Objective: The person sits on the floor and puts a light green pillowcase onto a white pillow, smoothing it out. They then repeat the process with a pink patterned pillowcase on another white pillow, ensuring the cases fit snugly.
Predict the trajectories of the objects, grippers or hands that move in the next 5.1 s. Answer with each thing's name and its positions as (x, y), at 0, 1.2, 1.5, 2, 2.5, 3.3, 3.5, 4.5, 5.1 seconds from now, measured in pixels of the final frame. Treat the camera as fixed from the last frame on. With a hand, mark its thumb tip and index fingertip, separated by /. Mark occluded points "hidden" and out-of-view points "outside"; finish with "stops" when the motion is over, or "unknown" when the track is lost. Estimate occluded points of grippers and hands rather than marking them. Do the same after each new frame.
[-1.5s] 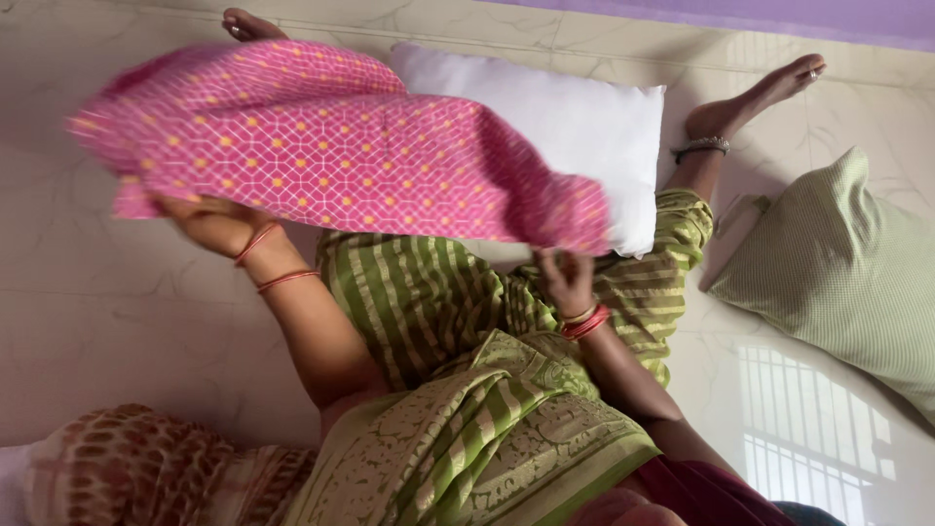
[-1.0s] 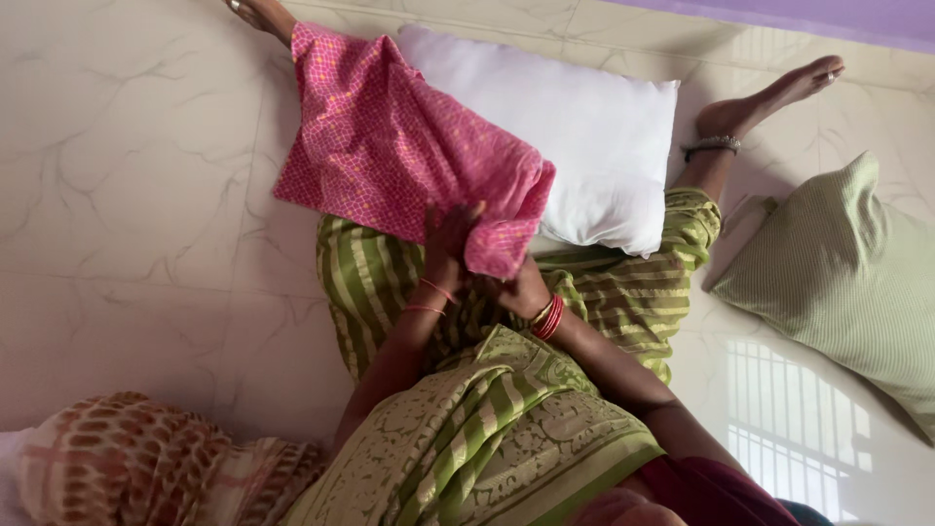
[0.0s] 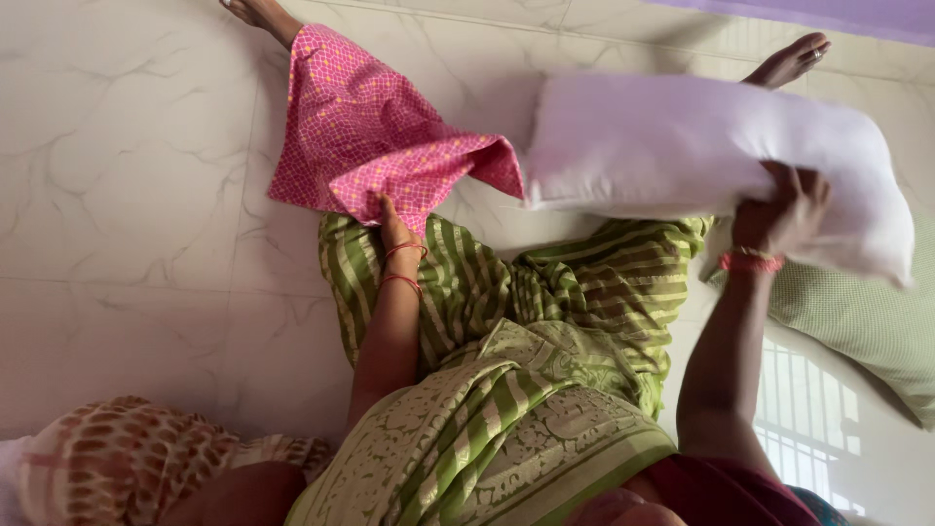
pink patterned pillowcase: (377, 143) (384, 143) (416, 164) (419, 161) (412, 152) (412, 152) (412, 152) (396, 153) (392, 145)
white pillow: (716, 161) (719, 199) (719, 199) (727, 201) (661, 254) (675, 275) (678, 270) (683, 223) (648, 231)
left hand: (380, 194)/(385, 196) (438, 213)/(427, 213) (502, 279)/(513, 236) (501, 265)/(498, 257) (510, 196)/(514, 183) (548, 260)/(576, 242) (544, 246)/(555, 220) (512, 198)/(507, 198) (449, 170)/(455, 170)
right hand: (759, 183)/(765, 165) (511, 136)/(514, 124) (568, 152)/(597, 106) (602, 192)/(626, 157) (618, 296)/(606, 267) (592, 310)/(595, 211) (586, 290)/(575, 230) (635, 187)/(638, 154) (514, 198)/(521, 171)

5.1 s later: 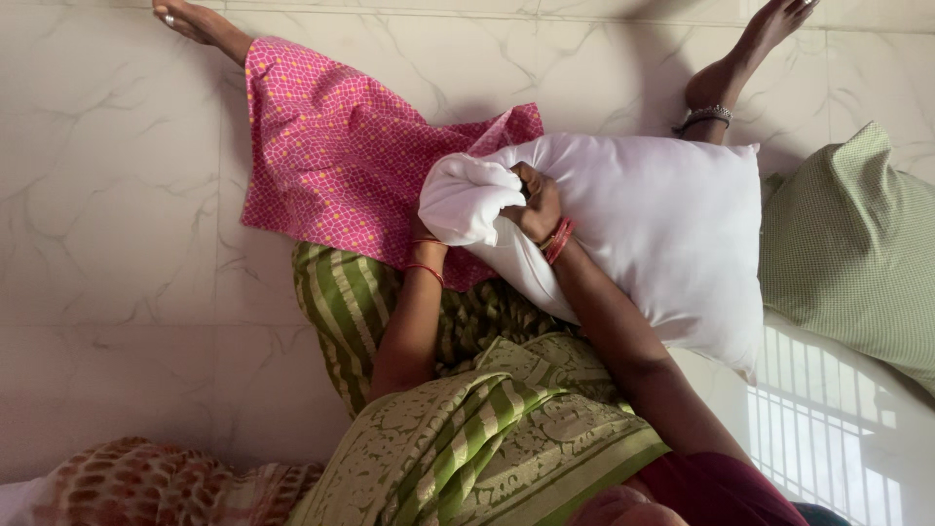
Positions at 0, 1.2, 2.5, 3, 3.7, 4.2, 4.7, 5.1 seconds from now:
pink patterned pillowcase: (377, 164) (412, 174) (395, 169) (404, 165) (423, 124) (416, 121) stops
white pillow: (628, 231) (619, 231) (583, 253) (595, 273) (553, 198) (540, 187) (548, 179) (552, 179)
left hand: (435, 184)/(441, 184) (536, 229)/(537, 223) (526, 168)/(502, 144) (562, 173)/(564, 175) (494, 220)/(492, 218) (492, 301)/(477, 300) (472, 265)/(465, 262) (444, 220)/(423, 207)
right hand: (495, 208)/(500, 180) (504, 244)/(500, 217) (579, 249)/(584, 216) (534, 277)/(535, 247) (567, 135)/(599, 134) (530, 187)/(551, 150) (512, 222)/(503, 179) (506, 217)/(504, 184)

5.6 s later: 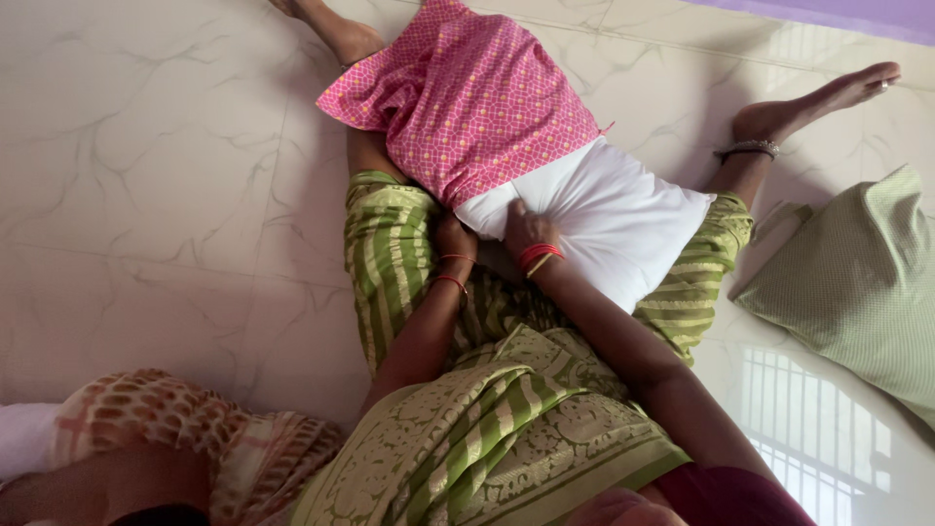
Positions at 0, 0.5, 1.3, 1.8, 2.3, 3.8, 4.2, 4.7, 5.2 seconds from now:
pink patterned pillowcase: (467, 102) (470, 106) (482, 112) (470, 113) (475, 115) (525, 124) (521, 120) (515, 123) (509, 112)
white pillow: (584, 202) (607, 177) (604, 208) (583, 218) (566, 221) (572, 247) (564, 242) (602, 224) (617, 201)
left hand: (468, 218)/(462, 207) (525, 250)/(523, 247) (543, 205)/(509, 155) (537, 213)/(501, 164) (516, 190)/(502, 156) (527, 226)/(512, 192) (481, 207)/(449, 192) (479, 220)/(468, 202) (501, 240)/(498, 234)
right hand: (516, 221)/(522, 203) (512, 184)/(521, 172) (595, 160)/(605, 152) (591, 184)/(638, 157) (551, 258)/(572, 210) (584, 204)/(618, 188) (585, 204)/(625, 184) (509, 280)/(510, 235) (522, 222)/(523, 203)

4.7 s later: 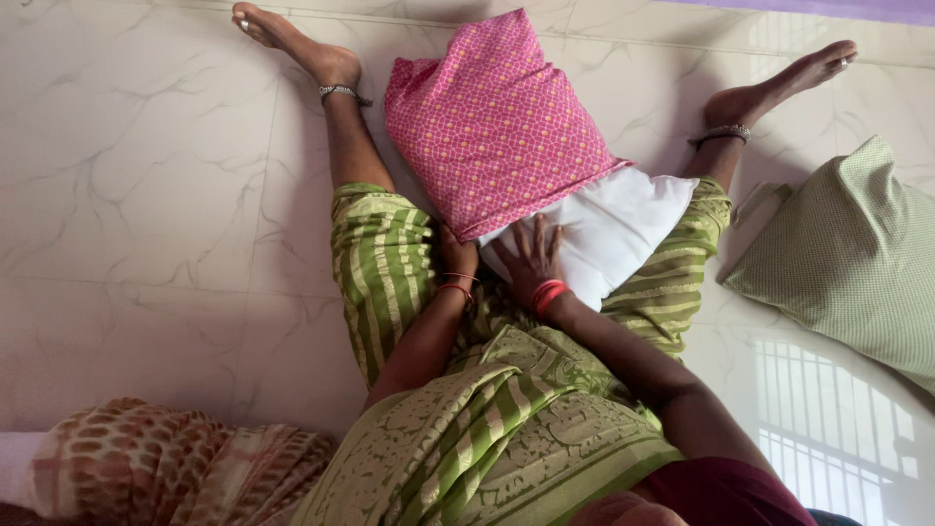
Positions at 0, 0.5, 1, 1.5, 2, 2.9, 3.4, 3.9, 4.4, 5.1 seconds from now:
pink patterned pillowcase: (491, 129) (486, 118) (487, 122) (478, 124) (481, 122) (514, 100) (540, 128) (543, 131) (537, 110) (543, 117)
white pillow: (584, 222) (600, 198) (612, 200) (575, 210) (540, 233) (500, 207) (519, 236) (520, 249) (535, 195) (537, 214)
left hand: (465, 226)/(453, 209) (489, 244)/(486, 238) (518, 258)/(516, 251) (475, 236)/(461, 219) (465, 212)/(450, 202) (469, 217)/(460, 212) (505, 244)/(500, 239) (518, 272)/(514, 270) (536, 283)/(524, 285) (520, 265)/(504, 264)
right hand: (497, 283)/(496, 239) (508, 225)/(508, 206) (493, 198)/(494, 177) (569, 213)/(568, 196) (600, 216)/(635, 192) (538, 249)/(545, 229) (557, 272)/(560, 260) (511, 285)/(495, 228) (502, 200)/(506, 159) (522, 214)/(513, 180)

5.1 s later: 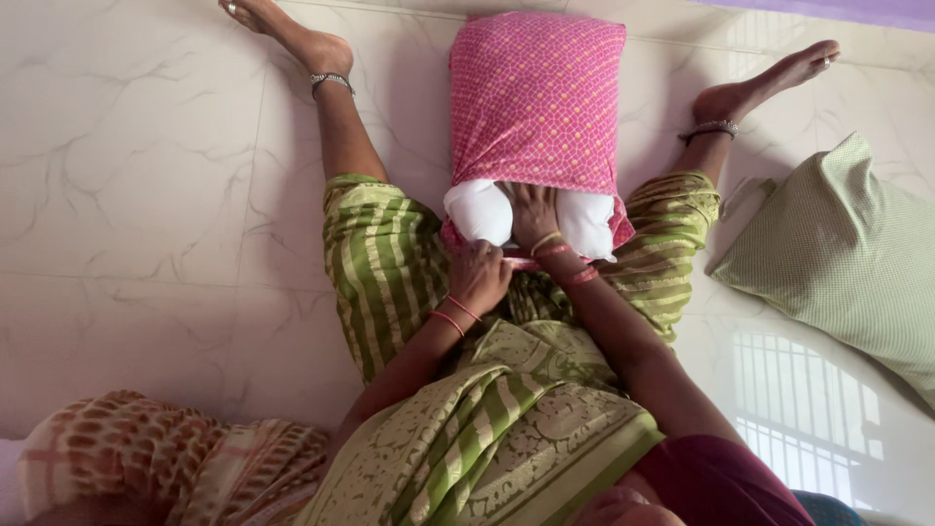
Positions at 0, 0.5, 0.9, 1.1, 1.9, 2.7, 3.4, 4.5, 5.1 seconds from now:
pink patterned pillowcase: (535, 110) (542, 124) (536, 131) (538, 129) (532, 132) (511, 119) (510, 124) (512, 122) (499, 137)
white pillow: (529, 209) (535, 224) (532, 231) (536, 233) (517, 231) (508, 201) (509, 202) (518, 207) (550, 227)
left hand: (512, 262)/(496, 261) (496, 250)/(476, 234) (494, 245)/(488, 246) (497, 237)/(494, 241) (562, 265)/(573, 247) (576, 208)/(563, 174) (554, 209)/(566, 181) (499, 250)/(489, 237) (508, 253)/(508, 254)
right hand: (514, 209)/(504, 174) (558, 248)/(573, 221) (560, 236)/(569, 224) (583, 213)/(611, 199) (606, 215)/(611, 208) (625, 230)/(623, 229) (590, 241)/(590, 233) (576, 238)/(575, 233) (609, 216)/(611, 209)

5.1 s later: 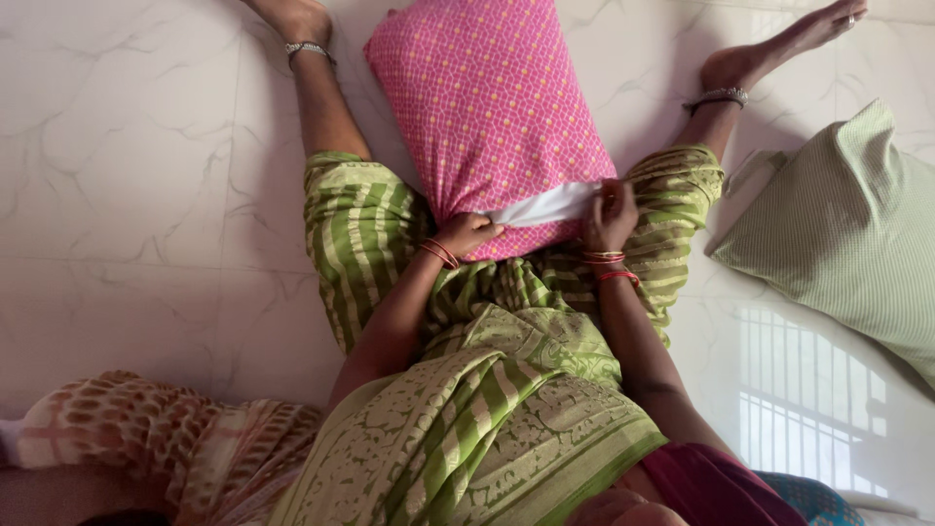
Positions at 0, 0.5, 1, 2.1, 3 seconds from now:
pink patterned pillowcase: (489, 110) (483, 101) (466, 69) (474, 114) (483, 107)
left hand: (498, 230)/(498, 232) (489, 231)/(493, 220) (468, 211)/(467, 206) (455, 191)/(462, 188) (474, 232)/(472, 210)
right hand: (600, 193)/(603, 185) (549, 168)/(558, 150) (564, 171)/(540, 152) (543, 224)/(554, 209) (465, 199)/(474, 195)

